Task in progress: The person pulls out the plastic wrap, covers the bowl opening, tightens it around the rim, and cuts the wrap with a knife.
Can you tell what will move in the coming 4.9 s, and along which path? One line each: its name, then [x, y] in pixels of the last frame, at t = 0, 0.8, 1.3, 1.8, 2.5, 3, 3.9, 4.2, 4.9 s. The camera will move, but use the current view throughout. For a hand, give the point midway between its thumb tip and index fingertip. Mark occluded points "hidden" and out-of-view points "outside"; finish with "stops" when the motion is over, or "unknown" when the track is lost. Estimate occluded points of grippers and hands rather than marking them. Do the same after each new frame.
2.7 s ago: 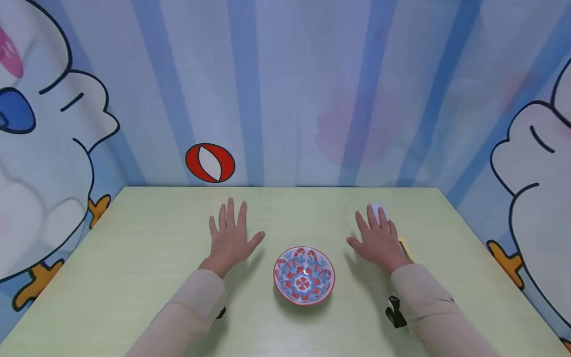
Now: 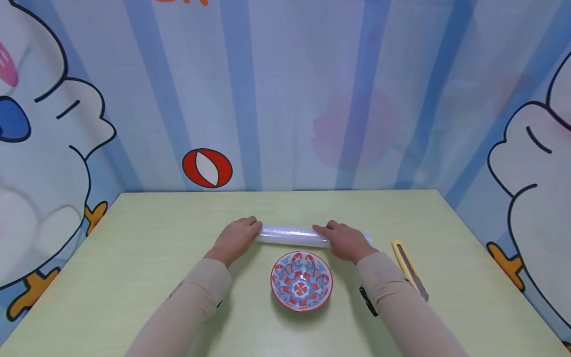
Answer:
left hand: [260, 231] [255, 238] [257, 229] [262, 217] [268, 221] stops
right hand: [319, 231] [319, 230] [318, 229] [320, 230] [303, 233] [325, 233] [332, 228] [334, 228] [344, 227]

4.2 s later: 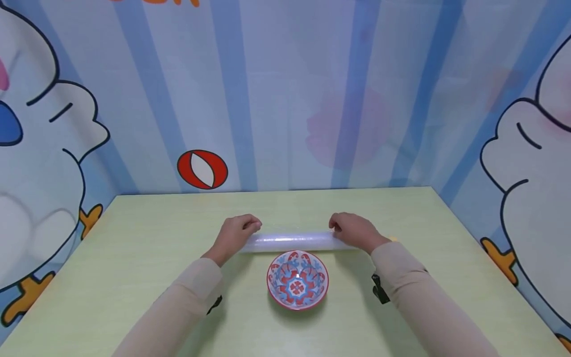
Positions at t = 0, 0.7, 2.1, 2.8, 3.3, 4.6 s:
left hand: [263, 221] [260, 221] [254, 214] [251, 208] [250, 200] [249, 190]
right hand: [330, 227] [340, 226] [343, 213] [343, 204] [344, 198] [345, 191]

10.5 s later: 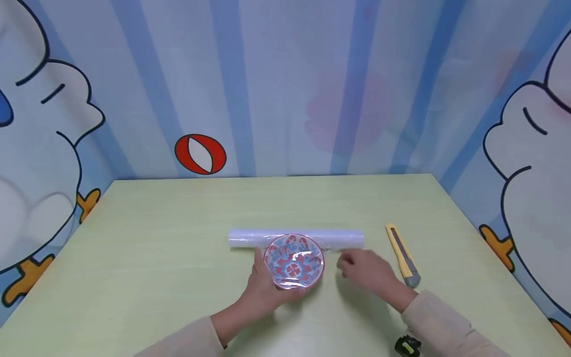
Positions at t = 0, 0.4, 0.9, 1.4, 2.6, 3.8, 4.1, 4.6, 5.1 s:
red and blue patterned bowl: [294, 262] [295, 262] [286, 251] [282, 247] [283, 244] [277, 241] stops
roll of plastic wrap: [296, 236] [296, 234] [306, 233] [307, 240] [318, 250] [320, 254] [328, 254] [330, 254] [336, 254]
left hand: [281, 262] [284, 262] [277, 254] [266, 243] [271, 238] [266, 236] [266, 236] unknown

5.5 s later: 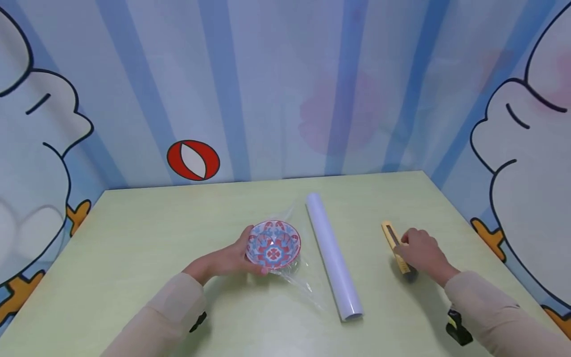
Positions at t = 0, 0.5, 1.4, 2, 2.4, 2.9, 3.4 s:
yellow utility knife: [398, 251] [396, 251] [357, 222] [365, 227] [366, 235] [372, 244] [366, 242]
right hand: [388, 240] [389, 252] [347, 223] [351, 220] [350, 219] [353, 221] [348, 218]

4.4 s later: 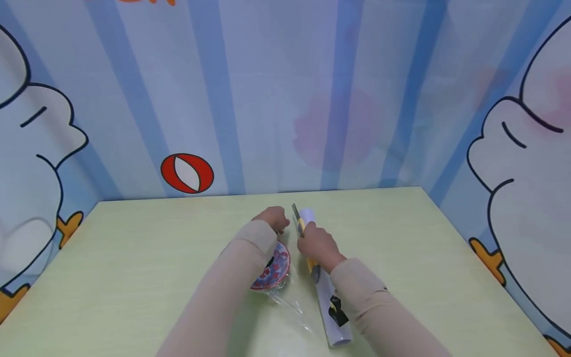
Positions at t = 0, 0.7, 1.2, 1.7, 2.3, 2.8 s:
yellow utility knife: hidden [307, 259] [312, 263] [330, 283] [369, 336] outside

